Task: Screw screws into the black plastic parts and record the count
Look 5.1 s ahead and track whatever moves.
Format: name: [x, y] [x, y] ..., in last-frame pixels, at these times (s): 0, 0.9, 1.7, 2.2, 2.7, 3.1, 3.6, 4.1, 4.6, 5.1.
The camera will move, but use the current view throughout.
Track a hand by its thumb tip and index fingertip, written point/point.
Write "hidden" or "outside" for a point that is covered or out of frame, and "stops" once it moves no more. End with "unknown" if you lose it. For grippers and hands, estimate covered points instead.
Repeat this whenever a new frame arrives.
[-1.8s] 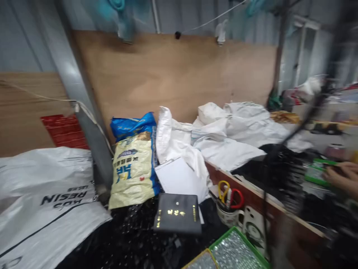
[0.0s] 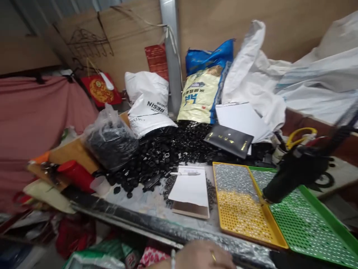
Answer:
white paper notepad: [190, 191] [194, 192] [203, 124] [238, 108] [222, 117] [189, 194] [201, 243] [209, 232] [199, 226] [198, 226]
white pen: [186, 173] [221, 195] [234, 186] [234, 183] [233, 181] [228, 186] [217, 218] [203, 227] [193, 234] [197, 230]
left hand: [219, 266]/[226, 266] [188, 167]/[190, 165] [191, 124]/[192, 124] [226, 108]/[222, 107] [201, 113]/[201, 111] [166, 159]/[167, 164] [173, 199]/[173, 197] [193, 222]/[193, 206] [183, 214]/[185, 203] [182, 210]/[185, 202]
right hand: [270, 229]/[264, 215] [237, 202]/[233, 200] [245, 204]/[238, 197] unknown

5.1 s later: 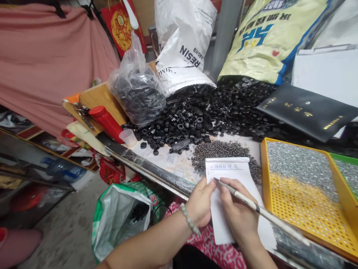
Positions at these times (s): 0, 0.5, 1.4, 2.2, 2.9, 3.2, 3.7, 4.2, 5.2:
white pen: [260, 211] [257, 211] [256, 210] [262, 211] [254, 210] stops

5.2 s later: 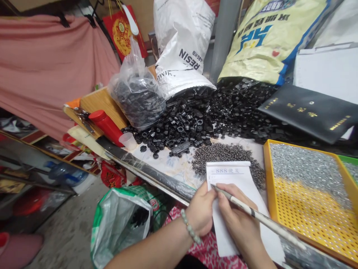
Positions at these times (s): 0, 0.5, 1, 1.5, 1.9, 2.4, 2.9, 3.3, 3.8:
white pen: [257, 216] [259, 216] [260, 216] [273, 219] [257, 220] [273, 219] [262, 224] [264, 229] [266, 223]
left hand: [223, 186]/[228, 178] [223, 186]/[225, 174] [223, 186]/[225, 174] [224, 186]/[224, 177] [230, 189]/[230, 180] [226, 190]/[226, 181] [231, 200]/[229, 181] [231, 201]/[230, 181] [231, 198]/[230, 181]
right hand: [220, 193]/[216, 188] [221, 193]/[217, 187] [221, 193]/[216, 186] [230, 192]/[227, 187] [220, 198]/[217, 192] [247, 192]/[246, 185] [226, 200]/[221, 193] [230, 198]/[229, 190] [225, 199]/[223, 194]

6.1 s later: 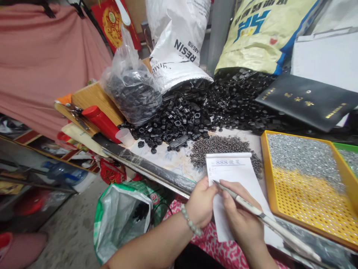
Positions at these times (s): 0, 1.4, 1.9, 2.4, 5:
white paper notepad: [236, 194] [235, 195] [236, 195] [236, 196] outside
left hand: [226, 183]/[225, 176] [225, 185]/[225, 175] [225, 186]/[225, 176] [227, 186]/[226, 175] [162, 152]/[165, 149]

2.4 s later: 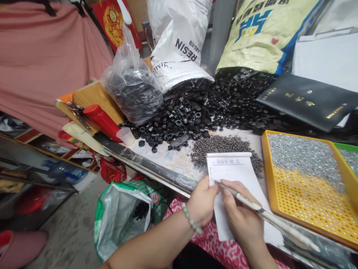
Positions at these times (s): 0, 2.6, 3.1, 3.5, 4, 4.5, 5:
white paper notepad: [237, 194] outside stops
oblong black plastic part: [179, 141] [179, 141] [183, 140] [195, 159] [149, 164] [175, 159] [211, 167]
small black plastic socket piece: hidden hidden hidden hidden hidden [189, 153] [221, 172]
left hand: [228, 185]/[226, 174] [163, 151]/[166, 148] [183, 145]/[183, 141] [201, 161]/[200, 150] [156, 160]/[157, 156] [179, 163]/[179, 148] [212, 182]/[209, 152]

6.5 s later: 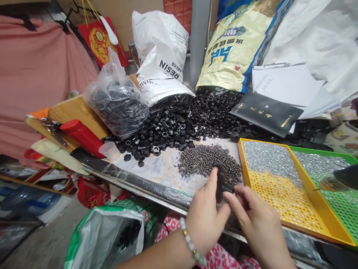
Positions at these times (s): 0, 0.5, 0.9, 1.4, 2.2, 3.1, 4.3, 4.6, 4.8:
black electric screwdriver: [346, 179] outside outside outside [340, 171] hidden [336, 180] hidden outside
oblong black plastic part: [219, 187] [233, 194] [238, 195] [237, 194] stops
small black plastic socket piece: [228, 189] [236, 195] [239, 196] [239, 195] [239, 193] [238, 195] [238, 194] stops
left hand: [226, 201]/[216, 168] [249, 199]/[236, 184] [256, 203]/[239, 186] [256, 201]/[239, 186] [250, 206]/[239, 186] [251, 204]/[235, 187] [252, 205]/[238, 187] [250, 202]/[236, 187] [250, 200]/[235, 185]
right hand: [226, 192]/[230, 193] outside [307, 154]/[312, 149] [301, 154]/[303, 150] [272, 171]/[277, 154] outside [314, 180]/[278, 164] outside [302, 168]/[311, 157]

